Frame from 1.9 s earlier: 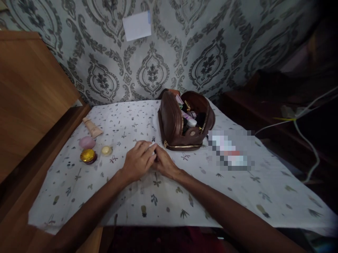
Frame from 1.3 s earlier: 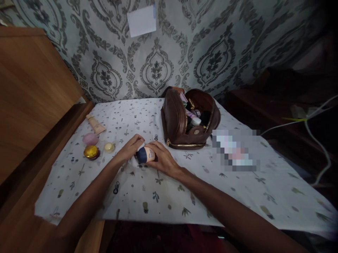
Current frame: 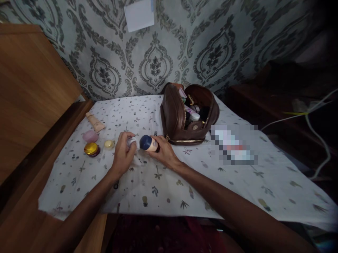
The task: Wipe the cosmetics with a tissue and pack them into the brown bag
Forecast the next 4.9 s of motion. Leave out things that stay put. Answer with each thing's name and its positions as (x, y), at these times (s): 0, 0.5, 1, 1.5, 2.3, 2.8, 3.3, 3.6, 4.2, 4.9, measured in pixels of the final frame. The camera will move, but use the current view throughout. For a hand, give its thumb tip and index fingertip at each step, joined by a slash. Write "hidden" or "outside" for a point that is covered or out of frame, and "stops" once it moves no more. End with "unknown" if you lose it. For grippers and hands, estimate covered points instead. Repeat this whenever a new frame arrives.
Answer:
white tissue: (132, 143) (147, 141) (143, 146) (143, 146) (139, 149) (140, 145) (135, 156) (143, 145) (157, 146) (140, 152)
left hand: (135, 143)/(137, 138) (149, 137)/(149, 141) (145, 138)/(149, 137) (144, 145)/(148, 134) (141, 140)/(142, 147) (141, 146)/(144, 142) (132, 159)/(136, 152) (139, 150)/(143, 142) (147, 151)/(160, 148) (138, 151)/(141, 140)
right hand: (147, 151)/(148, 138) (146, 152)/(147, 142) (144, 152)/(147, 143) (147, 152)/(148, 140) (146, 152)/(148, 137) (145, 152)/(151, 139) (145, 154)/(146, 137) (145, 156)/(145, 138) (146, 155)/(148, 149) (143, 158)/(145, 141)

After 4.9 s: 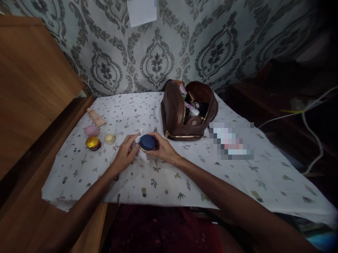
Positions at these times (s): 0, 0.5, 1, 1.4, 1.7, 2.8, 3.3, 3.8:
cream bottle with blue cap: (147, 143) (147, 144) (150, 142) (142, 150) (143, 144) (163, 133) (229, 67) (202, 76)
white tissue: (140, 145) (142, 138) (146, 146) (136, 141) (131, 150) hidden hidden hidden
left hand: (139, 145)/(141, 134) (139, 145)/(144, 134) (141, 154)/(148, 147) (135, 140)/(136, 146) (136, 139)/(138, 143) (151, 121)/(150, 132) (194, 78)/(192, 82) (192, 82)/(191, 88)
right hand: (143, 151)/(145, 136) (146, 149)/(144, 133) (146, 148)/(147, 137) (145, 159)/(142, 142) (147, 153)/(145, 136) (162, 144)/(160, 119) (223, 77)/(233, 55) (199, 81)/(200, 68)

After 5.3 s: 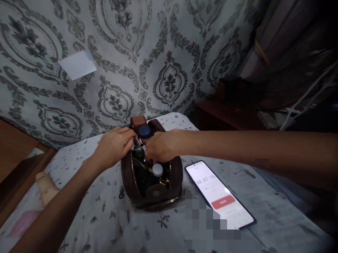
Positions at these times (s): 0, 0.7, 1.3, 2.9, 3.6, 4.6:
small tube with pink cap: hidden hidden (148, 121) (136, 134) (136, 136) hidden
right hand: (156, 159)/(154, 164) (150, 157)/(149, 162) (148, 121)/(152, 121) (142, 128)/(134, 128) (152, 125)/(147, 126) outside

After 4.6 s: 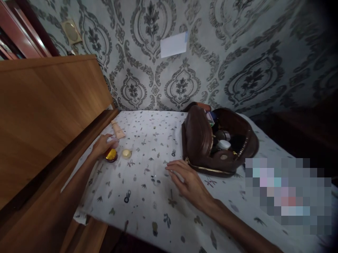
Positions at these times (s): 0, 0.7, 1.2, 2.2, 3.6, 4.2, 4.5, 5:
white tissue: hidden hidden (136, 128) (115, 134) (152, 162) (151, 174) (150, 174) (155, 161)
pink jar: (112, 143) (112, 143) (112, 143) hidden (158, 170) (162, 167) (163, 168) (167, 168)
peach cosmetic tube: (118, 130) (120, 132) (134, 131) (139, 135) stops
left hand: (115, 139)/(112, 136) (121, 128)/(114, 130) (136, 134)/(130, 126) (122, 135)/(120, 134) (159, 157)/(158, 167) (160, 158)/(161, 174) (161, 162)/(160, 175) (160, 161)/(163, 157)
right hand: (171, 171)/(165, 171) (165, 172)/(160, 173) (165, 173)/(160, 174) (162, 171)/(158, 171) (156, 180)/(161, 163) (159, 175)/(162, 161) (158, 176)/(163, 158) (160, 174)/(166, 160)

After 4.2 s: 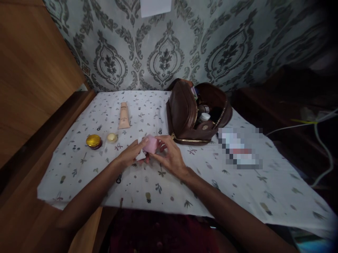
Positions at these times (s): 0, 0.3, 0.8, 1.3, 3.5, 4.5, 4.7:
white tissue: (142, 153) (141, 153) (145, 140) (152, 144) hidden (146, 148) (148, 150)
pink jar: (151, 145) (152, 146) (155, 145) (161, 141) (156, 147) (155, 146) (159, 142)
left hand: (150, 135)/(152, 151) (151, 139)/(151, 152) (150, 139)/(152, 136) (159, 157)/(159, 134) (162, 162)/(157, 133) (140, 129)/(146, 131) (146, 143)/(149, 128)
right hand: (150, 152)/(152, 139) (149, 153)/(152, 136) (151, 151)/(156, 137) (157, 142)/(158, 143) unknown

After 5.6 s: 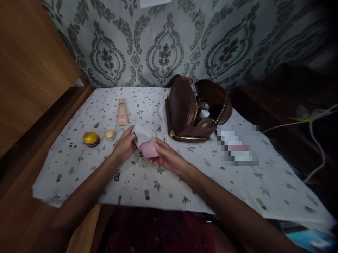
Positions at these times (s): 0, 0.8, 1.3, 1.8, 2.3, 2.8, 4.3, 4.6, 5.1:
white tissue: (142, 136) (139, 134) (157, 141) (147, 138) (148, 148) (146, 148) (154, 142) (148, 139) (154, 146)
pink jar: (149, 149) (155, 142) (155, 149) (152, 149) (160, 139) (157, 142) (160, 143) (157, 142) (160, 141)
left hand: (142, 134)/(143, 127) (138, 133)/(140, 126) (152, 146)/(162, 135) (148, 134)/(148, 145) (152, 138)/(151, 145) (151, 138)/(156, 133) (151, 144)/(157, 142) (149, 139)/(151, 135) (154, 148)/(159, 145)
right hand: (154, 143)/(148, 142) (159, 133)/(149, 142) (158, 140)/(148, 141) (144, 158)/(152, 142) (153, 144)/(164, 129) (150, 149)/(160, 126) (151, 150)/(154, 135) (150, 148)/(155, 134) (154, 147)/(156, 133)

